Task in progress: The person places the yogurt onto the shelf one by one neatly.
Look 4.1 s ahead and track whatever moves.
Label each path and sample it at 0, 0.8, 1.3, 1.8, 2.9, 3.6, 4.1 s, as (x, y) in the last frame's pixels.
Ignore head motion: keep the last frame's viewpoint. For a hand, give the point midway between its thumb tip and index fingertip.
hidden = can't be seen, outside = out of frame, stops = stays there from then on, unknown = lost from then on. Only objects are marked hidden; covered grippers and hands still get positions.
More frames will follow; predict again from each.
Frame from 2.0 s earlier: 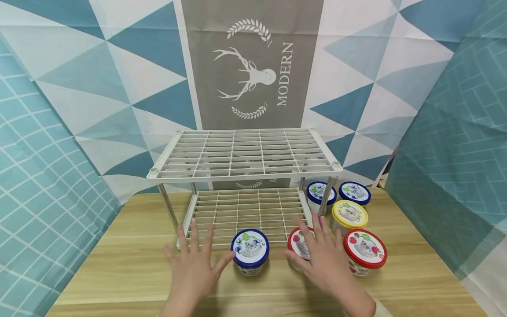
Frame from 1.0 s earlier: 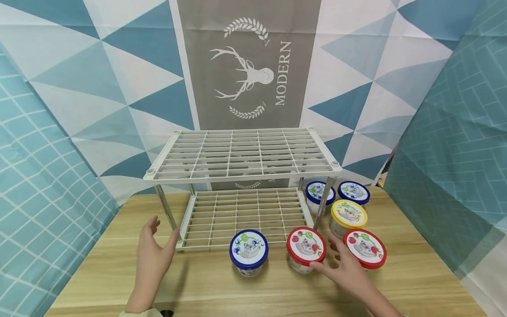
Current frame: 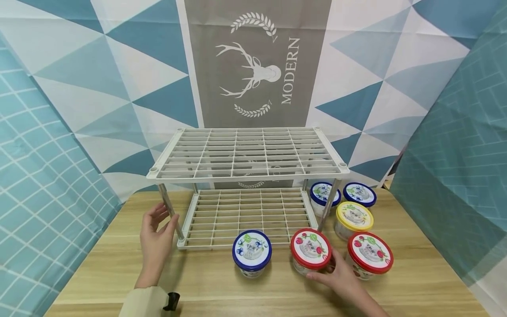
red-lidded yogurt cup: (310, 251) (310, 252) (310, 252) (310, 251) (313, 247) (312, 241) (309, 237)
right hand: (314, 261) (310, 257) (309, 257) (308, 255) (312, 254) (310, 244) (306, 240)

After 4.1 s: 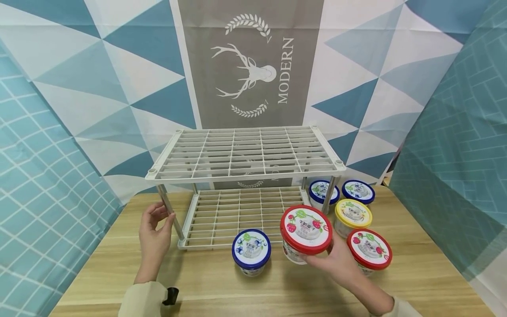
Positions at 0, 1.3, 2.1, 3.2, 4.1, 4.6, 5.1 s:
red-lidded yogurt cup: (306, 234) (293, 216) (281, 205) (268, 188) (260, 178) (257, 172) (249, 167)
right hand: (304, 238) (292, 220) (280, 208) (266, 192) (261, 181) (256, 175) (249, 170)

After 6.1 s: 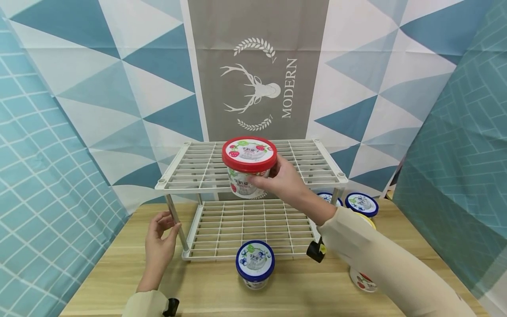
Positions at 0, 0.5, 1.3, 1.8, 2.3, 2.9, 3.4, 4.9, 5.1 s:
red-lidded yogurt cup: (249, 166) (243, 163) (233, 159) (232, 157) (231, 157) (227, 157) (220, 158) (214, 161) (214, 162)
right hand: (248, 168) (242, 163) (233, 157) (231, 156) (229, 155) (224, 155) (218, 157) (211, 159) (210, 159)

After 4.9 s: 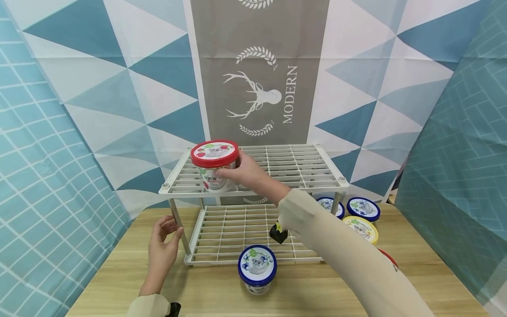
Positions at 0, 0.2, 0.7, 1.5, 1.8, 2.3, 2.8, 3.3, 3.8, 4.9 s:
right hand: (213, 163) (213, 163) (221, 161) (253, 166) (269, 174) (285, 197) (295, 223) (289, 249) (286, 262) (267, 268)

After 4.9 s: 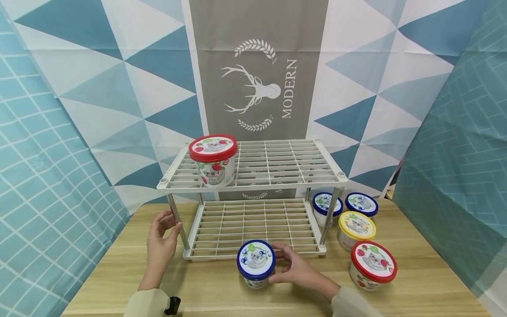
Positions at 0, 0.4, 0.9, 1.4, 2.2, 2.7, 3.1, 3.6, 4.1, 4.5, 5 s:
blue-lidded yogurt cup: (256, 263) (256, 263) (256, 264) (257, 264) (260, 263) (269, 253) (275, 243) (283, 235) (289, 225) (291, 214) (293, 195)
right hand: (266, 263) (262, 264) (259, 266) (255, 267) (258, 266) (268, 256) (274, 245) (283, 234) (289, 223) (289, 211) (291, 191)

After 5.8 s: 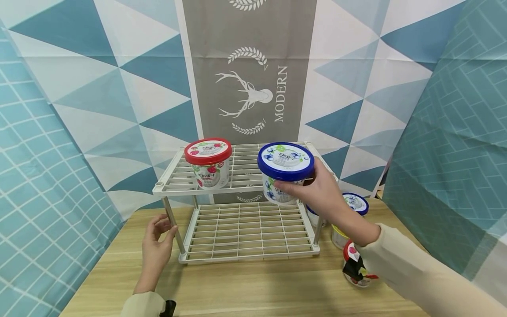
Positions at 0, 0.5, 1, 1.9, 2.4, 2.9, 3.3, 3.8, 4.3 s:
blue-lidded yogurt cup: (284, 173) (278, 164) (277, 161) (275, 160) (270, 159) (267, 159) (266, 159) (264, 159) (261, 161)
right hand: (283, 168) (277, 159) (274, 155) (273, 154) (268, 154) (265, 154) (264, 154) (262, 154) (260, 155)

